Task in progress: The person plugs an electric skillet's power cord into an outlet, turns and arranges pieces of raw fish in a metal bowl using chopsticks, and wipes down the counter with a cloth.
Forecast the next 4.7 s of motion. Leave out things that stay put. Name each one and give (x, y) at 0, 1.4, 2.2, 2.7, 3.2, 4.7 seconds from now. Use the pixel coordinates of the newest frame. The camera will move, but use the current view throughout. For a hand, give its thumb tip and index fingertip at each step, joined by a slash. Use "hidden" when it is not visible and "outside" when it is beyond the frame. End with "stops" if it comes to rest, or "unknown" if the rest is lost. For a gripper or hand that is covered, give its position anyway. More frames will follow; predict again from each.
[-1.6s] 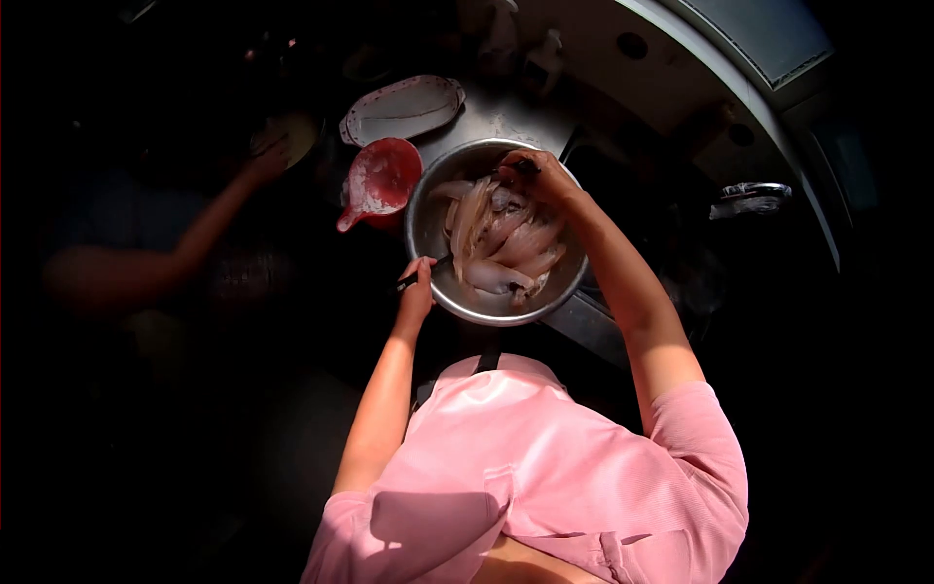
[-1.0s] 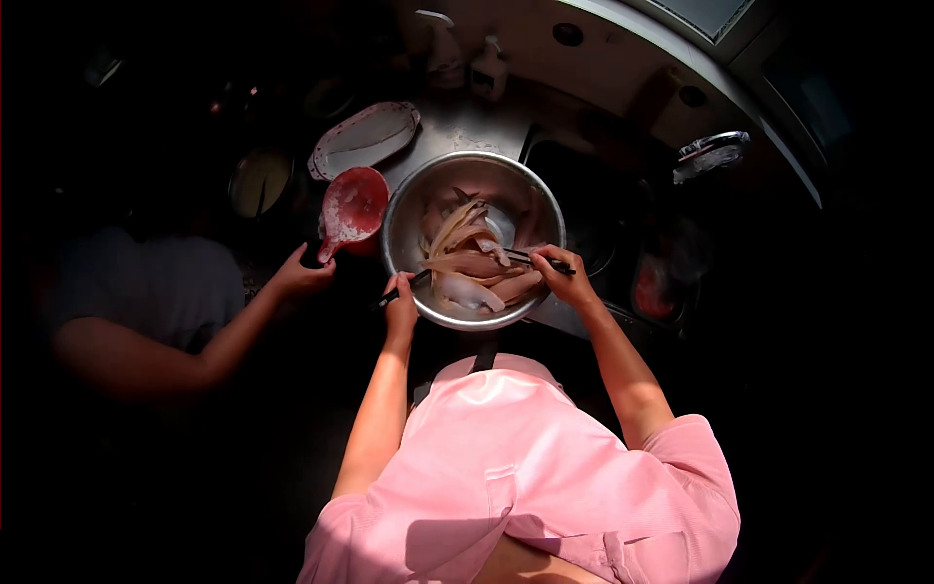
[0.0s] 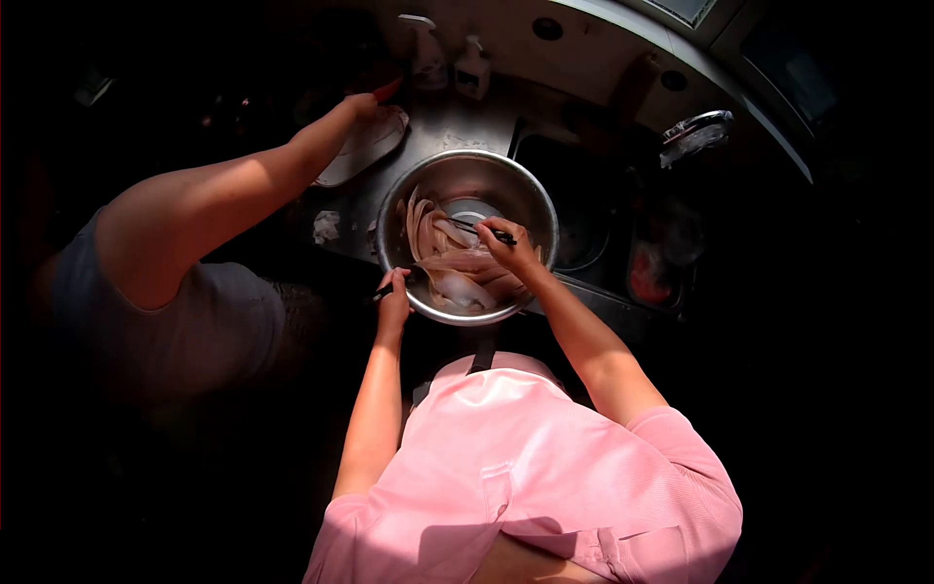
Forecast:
raw fish strips: (461, 258) (463, 239) (475, 235) stops
pair of black chopsticks: (398, 283) (392, 284) (414, 215) (413, 199) (395, 204) (481, 143)
pair of black chopsticks: (482, 229) (501, 256) (546, 290) (570, 288) (551, 268) (537, 314)
left hand: (398, 270)/(409, 274) (403, 270)/(406, 264) (416, 201)/(417, 204) (405, 177)/(401, 189) (382, 194)/(383, 197) (489, 121)/(478, 122)
right hand: (483, 228)/(482, 225) (494, 257)/(492, 251) (544, 290)/(543, 285) (576, 290)/(572, 286) (560, 261)/(555, 258) (549, 316)/(545, 313)

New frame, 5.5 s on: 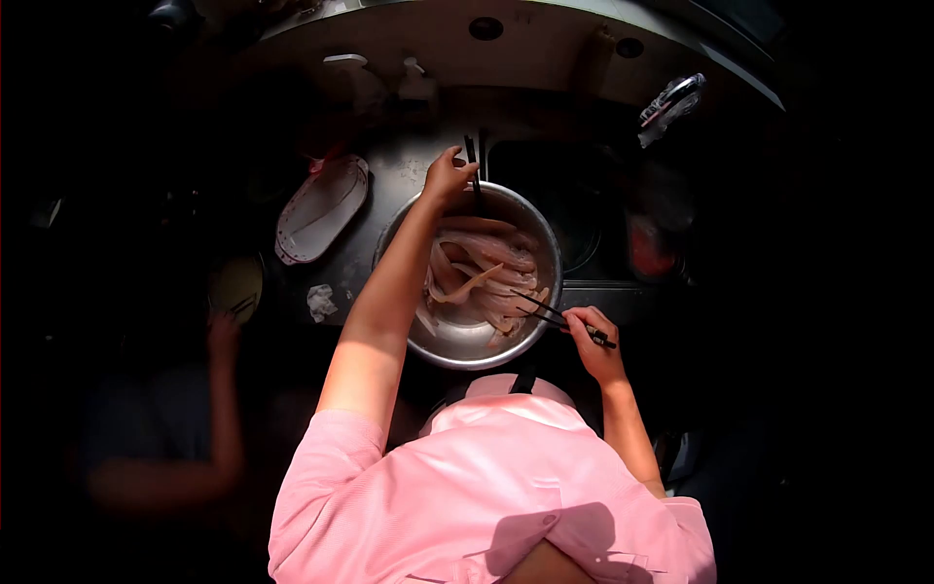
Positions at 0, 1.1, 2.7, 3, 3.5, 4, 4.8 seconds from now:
pair of black chopsticks: (563, 318) (479, 337) (489, 338) (494, 339) (487, 347) (491, 341) (485, 347)
left hand: (474, 166)/(459, 152) (351, 336)/(353, 332) (395, 445)/(396, 448) (383, 422)/(383, 424) stops
right hand: (573, 318)/(569, 315) (470, 346)/(465, 341) (481, 342)/(478, 339) (485, 342)/(483, 340) (483, 350)/(481, 346) (486, 344)/(485, 341) (479, 349)/(480, 345)

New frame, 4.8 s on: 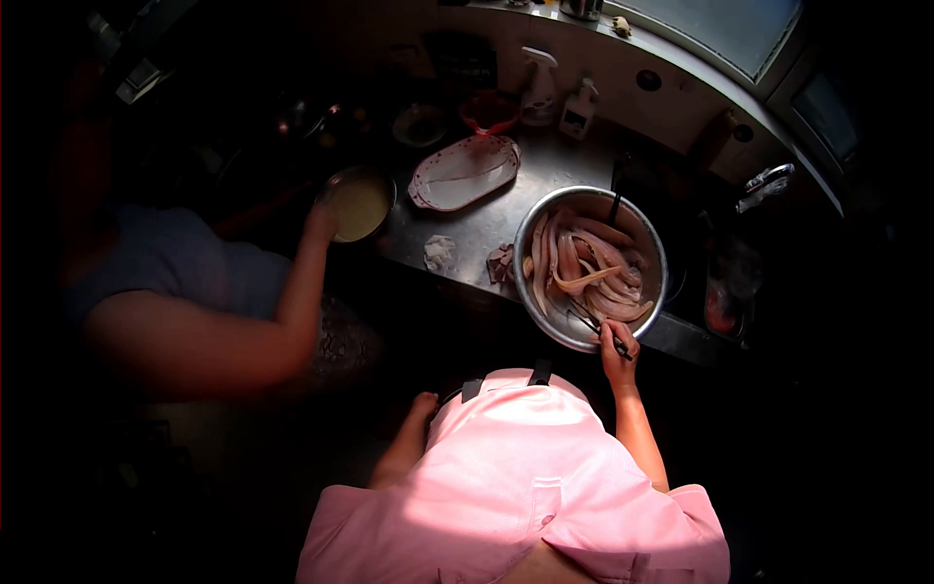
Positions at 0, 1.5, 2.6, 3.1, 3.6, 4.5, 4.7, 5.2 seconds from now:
pair of black chopsticks: (601, 331) (573, 328) stops
crumpled white wipe: (439, 253) (439, 253) (439, 253) (439, 253) (439, 253) (397, 232) (403, 218) (471, 227)
left hand: (437, 391)/(438, 400) (469, 116)/(477, 122) (550, 313)/(547, 302) (576, 319)/(574, 308) (425, 285)/(427, 280) (403, 240)/(395, 234) (405, 225)/(401, 218) (460, 244)/(467, 234)
right hand: (608, 326)/(606, 324) (609, 369)/(624, 344) (655, 415)/(658, 402) (650, 429)/(653, 418) (611, 386)/(614, 372) (598, 376)/(603, 366) stops

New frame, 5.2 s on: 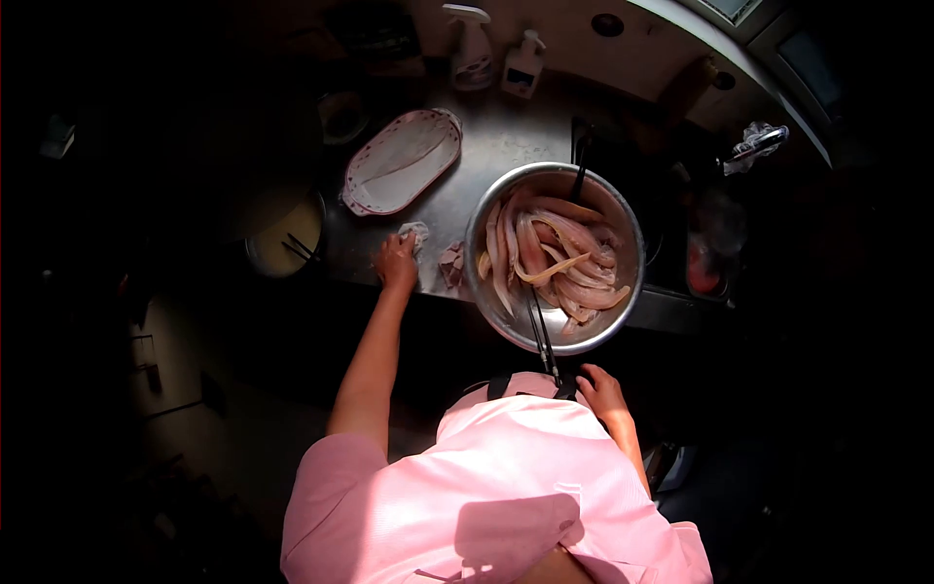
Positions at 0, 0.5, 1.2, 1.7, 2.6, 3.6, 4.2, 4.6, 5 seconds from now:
crumpled white wipe: (413, 235) (362, 262) (421, 259) (443, 227) (435, 200) (435, 200) hidden hidden hidden
small pinkish cloth: (451, 264) (451, 264) (451, 264) (451, 264) (459, 263) (435, 200) (352, 253) (456, 268) (452, 269)
left hand: (406, 249)/(412, 236) (358, 275)/(356, 261) (402, 270)/(400, 258) (437, 237)/(436, 225) (461, 269)/(457, 260) (441, 225)/(444, 203) (349, 272)/(338, 259) (462, 276)/(458, 256) (446, 270)/(437, 257)
right hand: (580, 378)/(585, 365) (583, 385)/(586, 371) (585, 445)/(586, 444) unknown

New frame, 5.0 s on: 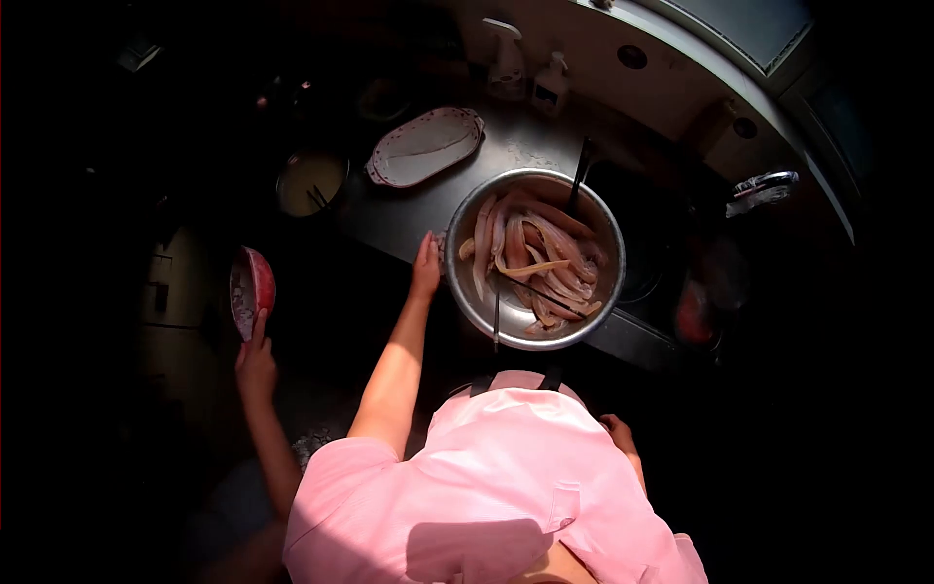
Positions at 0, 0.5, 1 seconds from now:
left hand: (432, 243)/(431, 233) (452, 278)/(441, 266) (459, 283)/(445, 267)
right hand: (600, 424)/(602, 419) (607, 393)/(611, 383) (604, 382)/(606, 373)

